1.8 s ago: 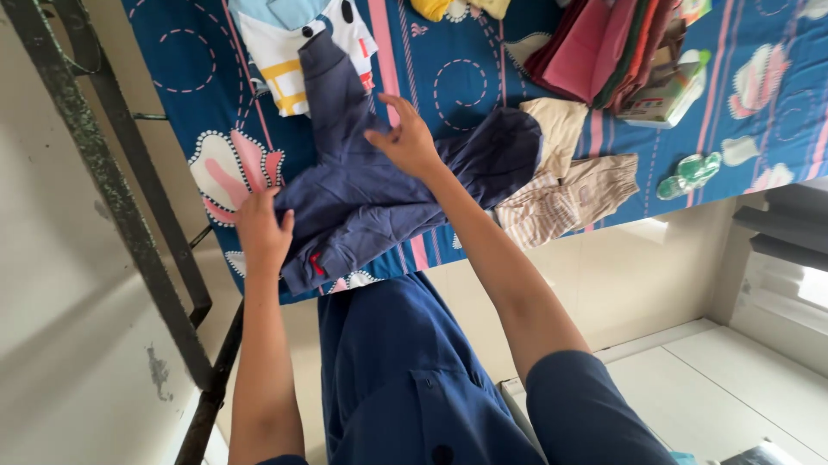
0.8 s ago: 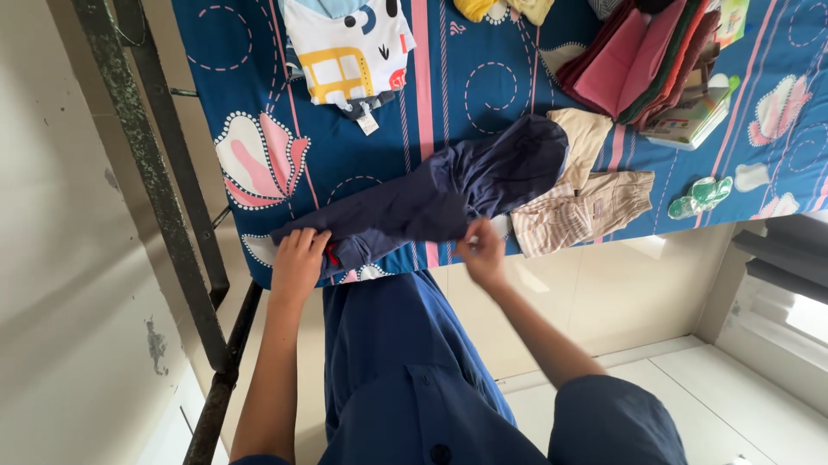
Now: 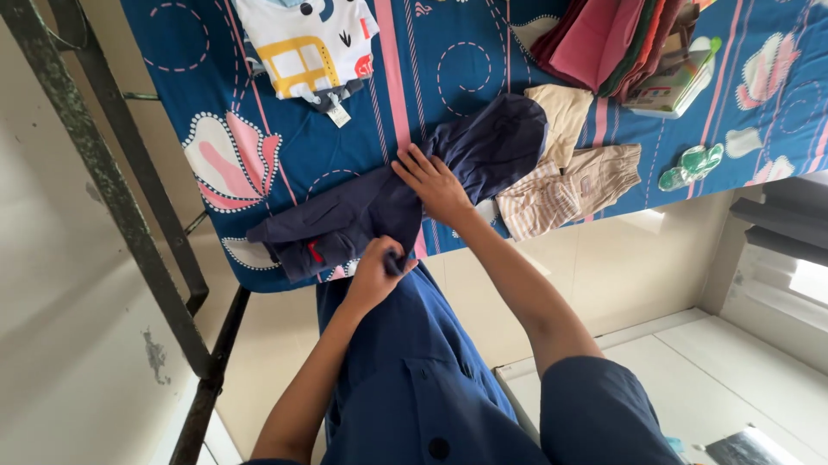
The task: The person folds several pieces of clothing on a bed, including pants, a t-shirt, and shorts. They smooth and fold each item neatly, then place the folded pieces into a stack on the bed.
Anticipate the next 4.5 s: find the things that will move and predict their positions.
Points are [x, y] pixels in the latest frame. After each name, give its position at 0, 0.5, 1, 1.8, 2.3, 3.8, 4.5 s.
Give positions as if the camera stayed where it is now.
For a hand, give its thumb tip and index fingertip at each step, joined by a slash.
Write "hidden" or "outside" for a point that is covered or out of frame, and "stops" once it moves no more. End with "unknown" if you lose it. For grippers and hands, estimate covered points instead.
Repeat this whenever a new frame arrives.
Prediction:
navy zip hoodie: [399, 196] [401, 193] [398, 190] [410, 188] [418, 195] [356, 218] [362, 213]
left hand: [414, 263]/[396, 258] [337, 220]/[309, 228] [311, 226]/[287, 230] [360, 230]/[344, 199] [421, 209]/[414, 169] [385, 248]/[386, 233] [398, 236]/[381, 233]
right hand: [421, 184]/[390, 161] [404, 182]/[404, 175] [408, 169]/[409, 154] [526, 143]/[552, 142] [582, 197]/[575, 195] [419, 202]/[404, 164] [436, 192]/[443, 181]

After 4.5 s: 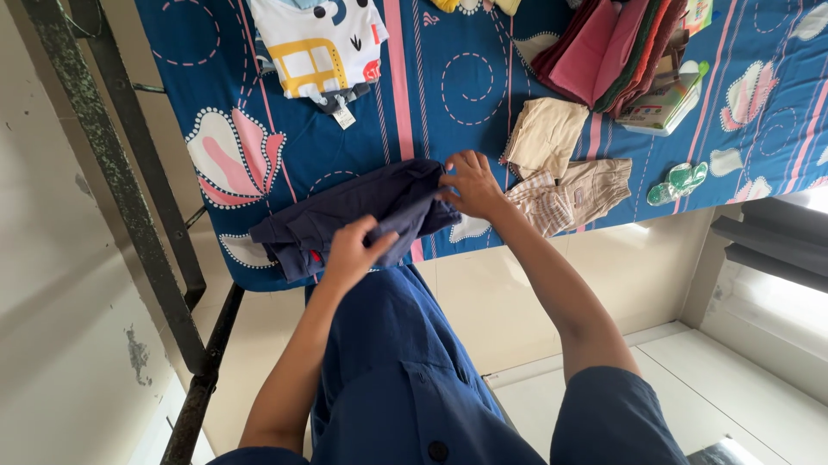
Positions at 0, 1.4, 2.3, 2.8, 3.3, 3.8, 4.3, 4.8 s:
navy zip hoodie: [362, 213] [358, 219] [409, 197] [414, 188] [431, 200] [417, 187] [417, 180] [420, 177]
left hand: [398, 236]/[382, 234] [301, 232]/[247, 240] [425, 232]/[424, 217] [419, 218]/[423, 188] [422, 224]/[391, 195] [407, 241]/[412, 226] [390, 175]/[377, 171] [427, 191]/[431, 159]
right hand: [436, 196]/[443, 185] [368, 260]/[366, 208] [429, 243]/[433, 221] [443, 188]/[456, 193] [480, 215]/[465, 222] [460, 200]/[455, 195] [441, 181]/[449, 190] [420, 180]/[444, 188]

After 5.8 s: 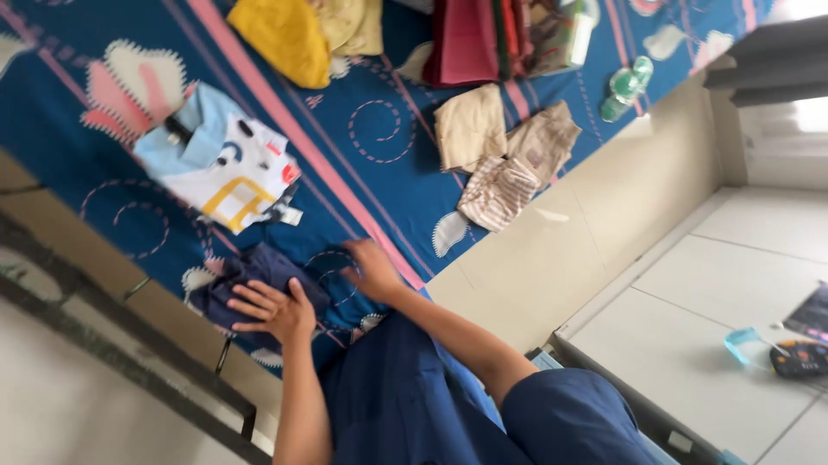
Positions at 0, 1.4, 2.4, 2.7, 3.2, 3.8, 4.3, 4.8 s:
cream pants: [471, 127] [401, 205] [374, 212] [369, 211] [370, 220] [369, 208] [370, 215] [387, 219]
left hand: [291, 278]/[247, 279] [439, 210]/[404, 181] [328, 226]/[303, 199] [371, 240]/[380, 215] [385, 252]/[391, 207] [336, 213]/[314, 195] [339, 214]/[309, 209] [369, 239]/[339, 224]
right hand: [341, 267]/[343, 240] [420, 246]/[434, 196] [459, 201]/[466, 180] [392, 239]/[398, 211] [421, 255]/[420, 254] [423, 204]/[449, 194] [430, 196]/[441, 185] [379, 238]/[369, 192]

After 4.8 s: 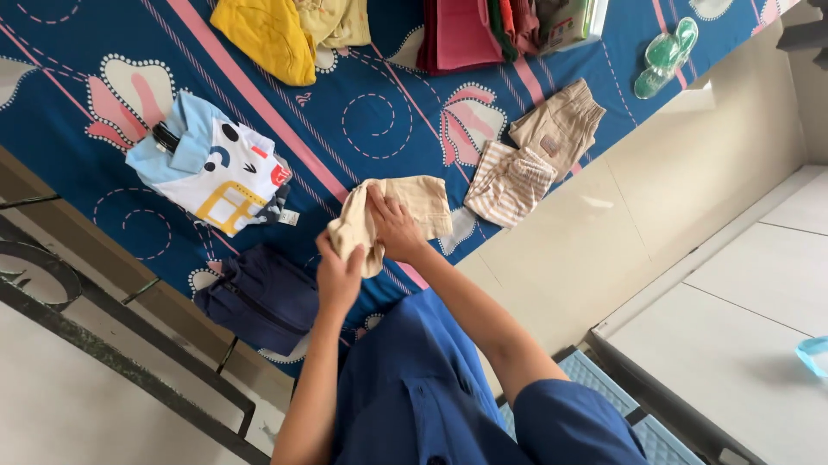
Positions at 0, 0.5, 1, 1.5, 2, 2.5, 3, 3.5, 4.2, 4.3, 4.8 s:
cream pants: [388, 217] [400, 213] [400, 219] [285, 205] [225, 162] [201, 169] [189, 164] stops
tan and white striped pants: [510, 183] [510, 183] [510, 183] [510, 183] [510, 183] [508, 171] [413, 204] [414, 203] [401, 210] [388, 204] [380, 204]
left hand: [361, 243]/[332, 228] [394, 229]/[387, 212] [404, 216]/[385, 200] [250, 223]/[227, 211] [240, 169]/[202, 141] [237, 168]/[200, 139] [358, 203]/[358, 199] [392, 174]/[384, 173] [339, 215]/[329, 214] [332, 222]/[322, 219] [326, 190]/[314, 197]
right hand: [380, 238]/[363, 192] [429, 219]/[436, 206] [418, 221]/[442, 202] [313, 204]/[315, 182] [284, 168]/[289, 135] [494, 197]/[501, 173] [403, 245]/[405, 217] [441, 237]/[436, 227] [472, 204]/[500, 171] [457, 194]/[484, 173] [434, 200]/[442, 195]

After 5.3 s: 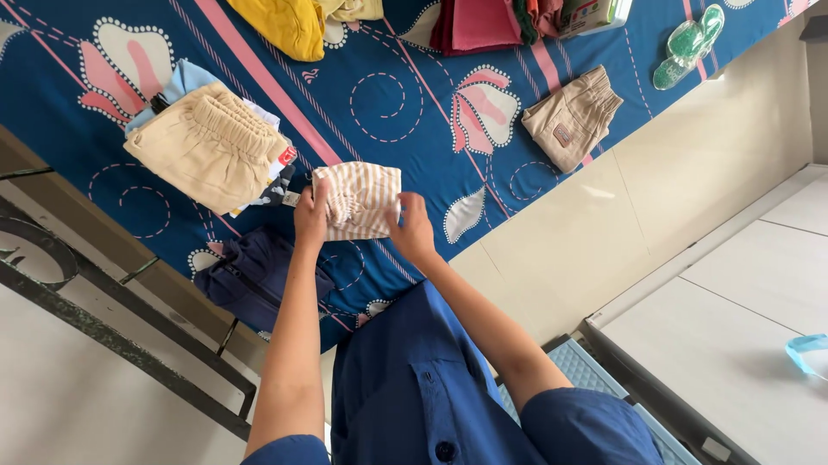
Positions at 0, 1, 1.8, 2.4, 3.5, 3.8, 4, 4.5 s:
tan and white striped pants: [356, 200] [192, 150] [198, 135] [211, 141] [215, 151] [215, 148] [215, 150] [195, 144]
blue-grey striped shorts: outside outside outside outside [400, 90] stops
dark navy pants: outside outside outside outside outside outside outside [400, 172]
left hand: [324, 179]/[325, 183] [187, 185]/[101, 177] [251, 117]/[192, 89] [257, 121]/[205, 103] [254, 124]/[199, 109] [256, 125]/[201, 107] [255, 126]/[202, 111] [240, 119]/[180, 91]
right hand: [384, 210]/[396, 198] [244, 148]/[249, 124] [348, 122]/[369, 57] outside outside outside outside [447, 206]/[437, 196]

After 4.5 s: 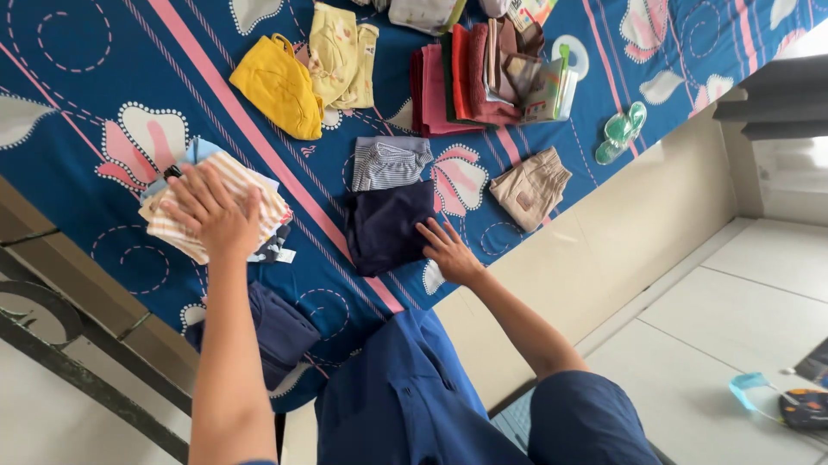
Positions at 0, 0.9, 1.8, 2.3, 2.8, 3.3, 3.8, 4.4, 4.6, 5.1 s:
dark navy pants: [391, 227] [412, 236] [396, 246] [372, 275] [367, 269] [362, 270] [355, 275] [332, 284] [321, 285] [325, 278]
left hand: [258, 185]/[209, 163] [368, 244]/[359, 243] [359, 263]/[337, 235] [256, 313]/[249, 293] [246, 304]/[232, 313] [308, 294]/[293, 278] [364, 310]/[365, 280] [341, 263]/[351, 253] [356, 266]/[332, 256] [313, 293]/[301, 275]
right hand: [432, 259]/[424, 251] [468, 242]/[465, 235] [457, 227]/[464, 224] [487, 218]/[493, 221] [488, 205]/[494, 207] [478, 215]/[495, 211] [477, 223]/[497, 214] [366, 304]/[375, 277] [379, 284]/[381, 272] [408, 243]/[422, 244]

